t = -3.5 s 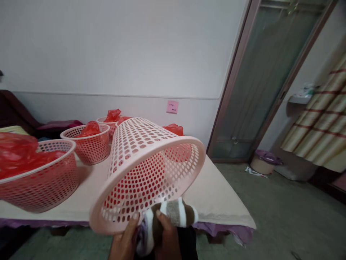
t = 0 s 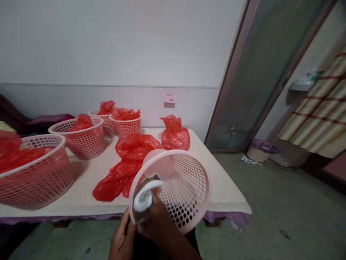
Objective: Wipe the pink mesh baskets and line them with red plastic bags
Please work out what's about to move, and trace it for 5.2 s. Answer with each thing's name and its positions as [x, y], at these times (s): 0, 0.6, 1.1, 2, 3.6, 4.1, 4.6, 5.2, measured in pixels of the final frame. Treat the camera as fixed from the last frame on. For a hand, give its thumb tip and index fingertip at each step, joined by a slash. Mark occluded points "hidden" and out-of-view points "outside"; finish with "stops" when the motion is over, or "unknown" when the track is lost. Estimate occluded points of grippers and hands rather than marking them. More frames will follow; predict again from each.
pink mesh basket: [169, 188] [175, 193] [176, 197] [178, 186] [183, 200] [185, 203] [183, 199] [187, 193]
brown and white striped cloth: [145, 198] [152, 182] [156, 188] [166, 203] [175, 166] [170, 175] [165, 186] [183, 210]
left hand: [135, 215]/[134, 203] [141, 215]/[140, 203] [142, 218]/[144, 204] [143, 191]/[142, 186] [150, 210]/[155, 206] [153, 215]/[156, 209] [149, 210]/[153, 204] [154, 193]/[153, 201]
right hand: [138, 219]/[133, 203] [151, 194]/[148, 181] [157, 191]/[155, 182] [167, 229]/[163, 215] [171, 167]/[174, 163] unknown

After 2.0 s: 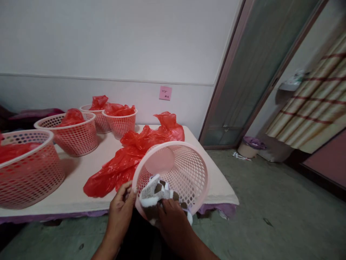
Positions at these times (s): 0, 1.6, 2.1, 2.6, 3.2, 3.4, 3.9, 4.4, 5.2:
pink mesh basket: [171, 181] [175, 194] [178, 197] [176, 194] [180, 188] [183, 191] [185, 182] [183, 196] [182, 189]
brown and white striped cloth: [159, 198] [169, 162] [164, 171] [159, 182] [176, 204] [171, 206] [167, 193] [166, 186] [161, 204]
left hand: [136, 186]/[135, 182] [142, 205]/[148, 201] [146, 209]/[150, 203] [142, 205]/[147, 199] [147, 188]/[146, 196] [148, 182]/[142, 194] [161, 211]/[163, 215] [150, 203]/[154, 200] [146, 182]/[141, 196]
right hand: [160, 222]/[157, 210] [165, 163]/[168, 160] unknown

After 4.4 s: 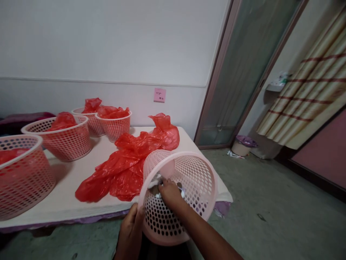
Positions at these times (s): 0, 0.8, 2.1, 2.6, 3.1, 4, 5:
pink mesh basket: [176, 195] [175, 188] [180, 190] [180, 189] [181, 193] [182, 193] [183, 179]
brown and white striped cloth: [161, 186] [155, 204] [158, 209] [157, 197] [161, 197] [168, 199] [161, 195]
left hand: [143, 204]/[148, 201] [139, 183]/[134, 198] [140, 182]/[136, 196] [142, 194]/[143, 204] [141, 192]/[139, 204] [145, 193]/[144, 204] [153, 195]/[154, 202]
right hand: [162, 188]/[160, 188] [158, 228]/[154, 222] [160, 229]/[160, 224] [161, 214]/[159, 212] [168, 219]/[165, 215] [175, 211]/[172, 210] [161, 221]/[159, 209]

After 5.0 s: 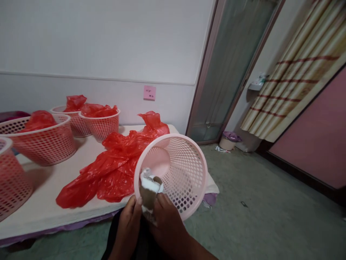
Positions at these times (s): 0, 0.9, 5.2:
pink mesh basket: [170, 176] [168, 187] [175, 205]
brown and white striped cloth: [150, 193] [156, 203] [159, 194]
left hand: [140, 194]/[141, 200] [129, 184]/[127, 197] [139, 220]/[144, 220]
right hand: [149, 219]/[147, 207] [160, 238]/[155, 218] [153, 191]/[149, 185]

